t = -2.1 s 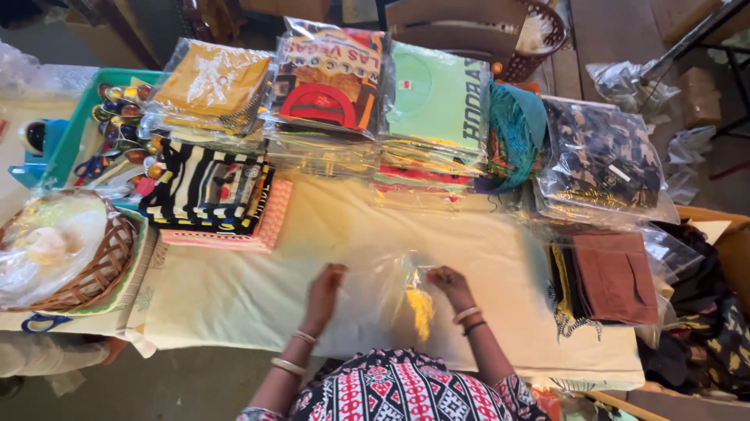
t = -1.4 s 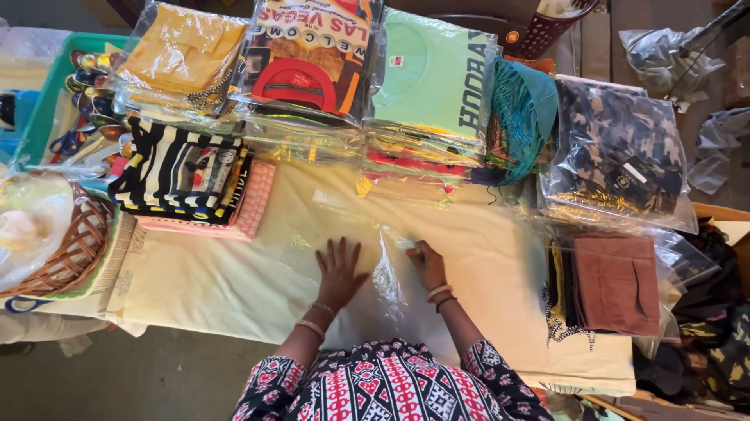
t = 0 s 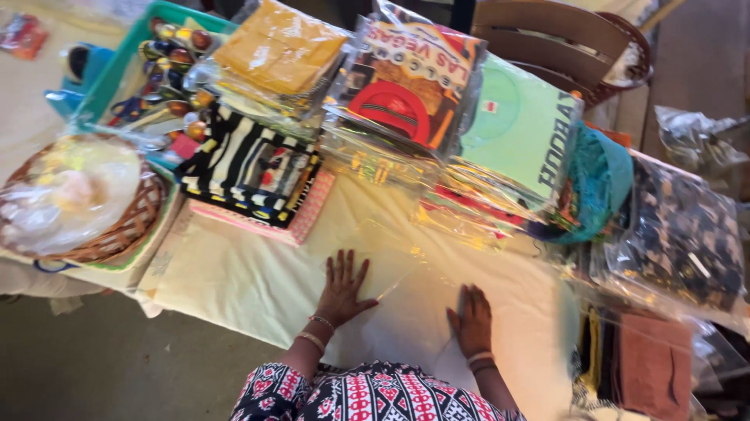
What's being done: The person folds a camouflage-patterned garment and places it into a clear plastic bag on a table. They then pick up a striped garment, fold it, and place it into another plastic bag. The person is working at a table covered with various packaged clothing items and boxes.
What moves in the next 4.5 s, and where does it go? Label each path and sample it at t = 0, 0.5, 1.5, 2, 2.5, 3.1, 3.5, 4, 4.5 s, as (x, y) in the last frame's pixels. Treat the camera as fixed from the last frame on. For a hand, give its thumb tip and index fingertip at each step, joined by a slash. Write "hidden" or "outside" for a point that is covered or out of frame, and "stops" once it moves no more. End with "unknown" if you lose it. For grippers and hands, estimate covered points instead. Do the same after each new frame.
clear plastic bag: (393, 281) (374, 275) (383, 279) (404, 285) stops
black and white striped shirt: (250, 164) (250, 164) (250, 164) (250, 164) (252, 170) (261, 173) (314, 203) (381, 273) (381, 285)
left hand: (378, 302)/(365, 258) (378, 302)/(364, 259) (339, 265)/(332, 267) (302, 216)/(279, 199) (273, 188)/(267, 186) (264, 194)/(267, 176) (321, 235)/(326, 221) (379, 304)/(374, 279) (352, 292)/(319, 266)
right hand: (446, 309)/(464, 284) (403, 314)/(396, 276) (404, 316)/(405, 275) (403, 317)/(406, 276) (404, 318)/(406, 278) (406, 319)/(408, 278) (402, 318)/(405, 277) (412, 303)/(412, 281) (412, 304)/(416, 287)

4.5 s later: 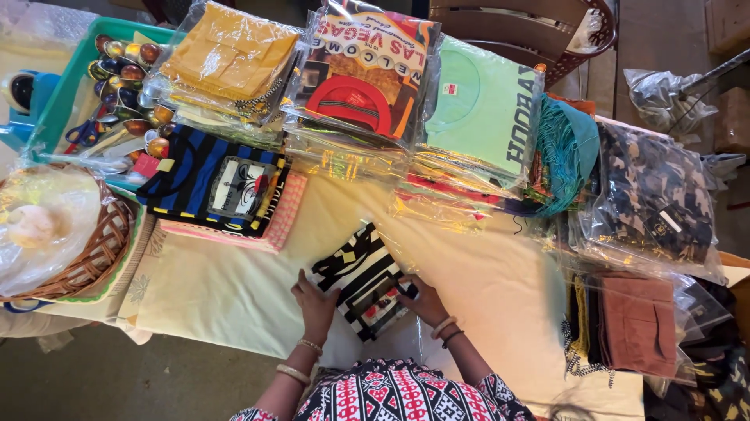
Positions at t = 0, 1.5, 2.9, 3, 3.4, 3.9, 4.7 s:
clear plastic bag: (381, 284) (379, 284) (394, 284) (392, 284) (393, 289) (396, 315) (417, 264)
black and white striped shirt: (363, 281) (409, 265) (467, 310) (467, 310) (468, 309) (469, 312) (471, 317)
left hand: (338, 291)/(301, 269) (374, 311)/(370, 294) (346, 312)/(365, 301) (344, 312)/(361, 301) (331, 328)/(354, 307) (337, 296)/(341, 299) (407, 300)/(410, 274)
right hand: (398, 295)/(401, 278) (416, 273)/(412, 263) (471, 316)/(469, 303) (471, 316)/(469, 303) (472, 317)/(470, 305) (472, 319)/(470, 308) (475, 327)/(475, 315)

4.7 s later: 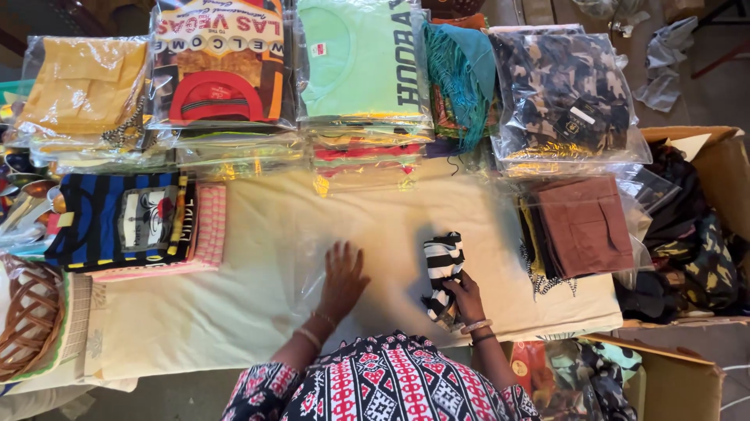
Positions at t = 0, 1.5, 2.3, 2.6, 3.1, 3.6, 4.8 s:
clear plastic bag: (334, 246) (338, 252) (328, 251) (329, 249) (338, 280) (393, 268) (367, 241)
black and white striped shirt: (442, 272) (431, 272) (420, 277) (423, 275) (430, 274) (420, 279) (477, 277)
left hand: (367, 277)/(362, 252) (350, 302)/(358, 283) (325, 308)/(340, 287) (344, 319)/(345, 295) (322, 289)/(318, 288) (396, 277)/(396, 254) (353, 274)/(346, 271)
right hand: (446, 282)/(445, 270) (434, 280)/(434, 270) (424, 286)/(425, 273) (426, 284)/(427, 271) (432, 280)/(431, 268) (423, 287)/(420, 274) (477, 286)/(477, 275)

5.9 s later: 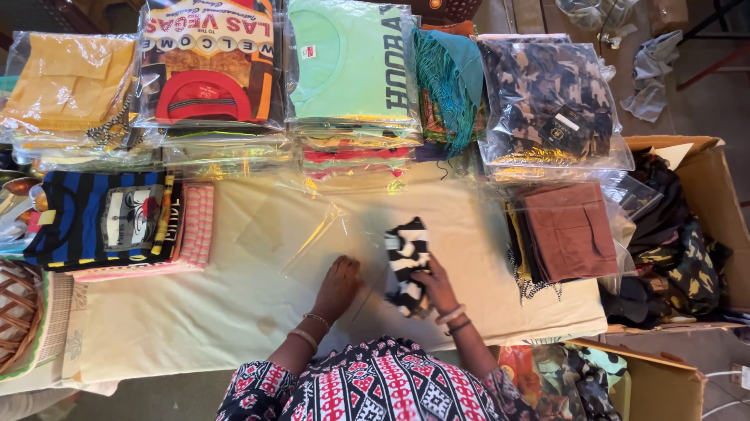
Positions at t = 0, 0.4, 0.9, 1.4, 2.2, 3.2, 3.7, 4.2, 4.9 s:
clear plastic bag: (326, 243) (326, 246) (324, 247) (317, 246) (333, 244) (284, 253) (272, 268) (317, 249) (332, 244)
black and white striped shirt: (407, 264) (406, 270) (407, 266) (351, 270) (361, 276) (360, 269) (338, 286) (331, 261) (334, 249)
left hand: (357, 281)/(359, 264) (357, 280)/(358, 272) (346, 286)/(352, 274) (340, 273)/(339, 270) (363, 288)/(367, 274) (326, 277)/(322, 267) (321, 266)/(324, 258) (358, 284)/(362, 266) (324, 268)/(324, 270)
right hand: (415, 275)/(415, 251) (413, 275)/(411, 256) (416, 271)/(412, 252) (371, 287)/(368, 270) (361, 299)/(357, 288) (381, 284)/(362, 253) (354, 296)/(339, 278) (345, 285)/(341, 266) (340, 257)/(333, 228)

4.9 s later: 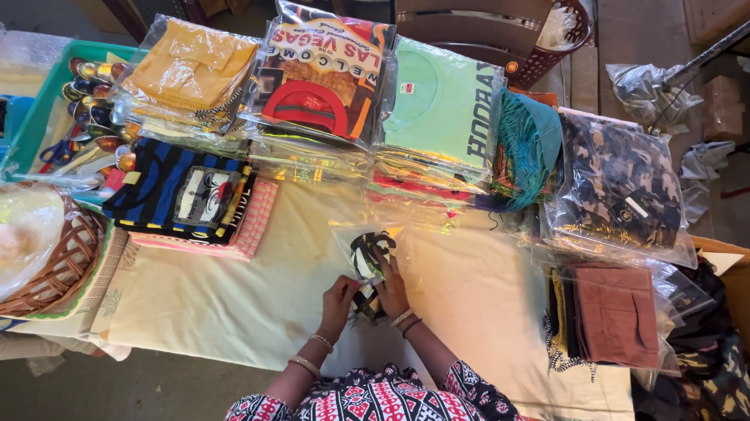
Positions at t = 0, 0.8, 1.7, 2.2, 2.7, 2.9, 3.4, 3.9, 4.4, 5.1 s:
clear plastic bag: (369, 263) (366, 279) (378, 274) (372, 274) (374, 268) (374, 270) (363, 260) (371, 266) (370, 258) (372, 256)
black and white striped shirt: (371, 269) (370, 276) (384, 278) (374, 277) (380, 274) (372, 265) (359, 254) (372, 265) (370, 259) (370, 256)
left hand: (357, 285)/(356, 286) (367, 321)/(372, 328) (376, 320)/(381, 326) (376, 322)/(381, 327) (375, 323)/(382, 327) (376, 323)/(381, 328) (381, 330)/(385, 335) (361, 304)/(354, 295) (357, 303)/(356, 286) (358, 306)/(354, 282)
right hand: (375, 278)/(376, 249) (370, 269)/(369, 252) (366, 287)/(369, 264) (385, 275)/(379, 255) (364, 298)/(371, 278) (354, 283)/(361, 271) (352, 263)/(340, 249) (372, 280)/(369, 263) (362, 257)/(367, 228) (362, 247)/(372, 217)

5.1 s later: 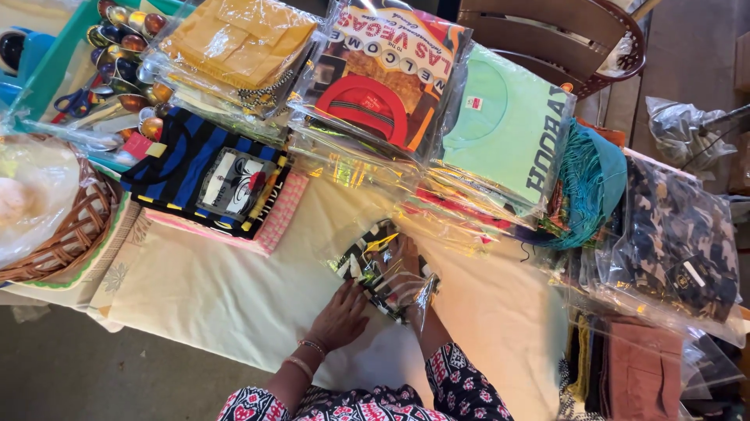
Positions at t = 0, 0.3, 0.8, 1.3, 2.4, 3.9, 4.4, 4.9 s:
clear plastic bag: (387, 271) (391, 270) (387, 270) (387, 267) (392, 263) (376, 262) (374, 258) (371, 256)
black and white striped shirt: (384, 270) (390, 270) (387, 268) (386, 266) (385, 262) (371, 261) (370, 257) (367, 254)
left hand: (365, 321)/(364, 296) (366, 319)/(364, 296) (367, 317)/(366, 295) (367, 316)/(368, 294) (362, 301)/(354, 278) (362, 297)/(348, 269) stops
right hand: (377, 260)/(393, 230) (378, 277)/(378, 264) (362, 282)/(367, 262) (356, 287)/(344, 269) (388, 311)/(381, 287) (361, 256)/(359, 223) (357, 256)/(360, 225) (397, 282)/(407, 249)

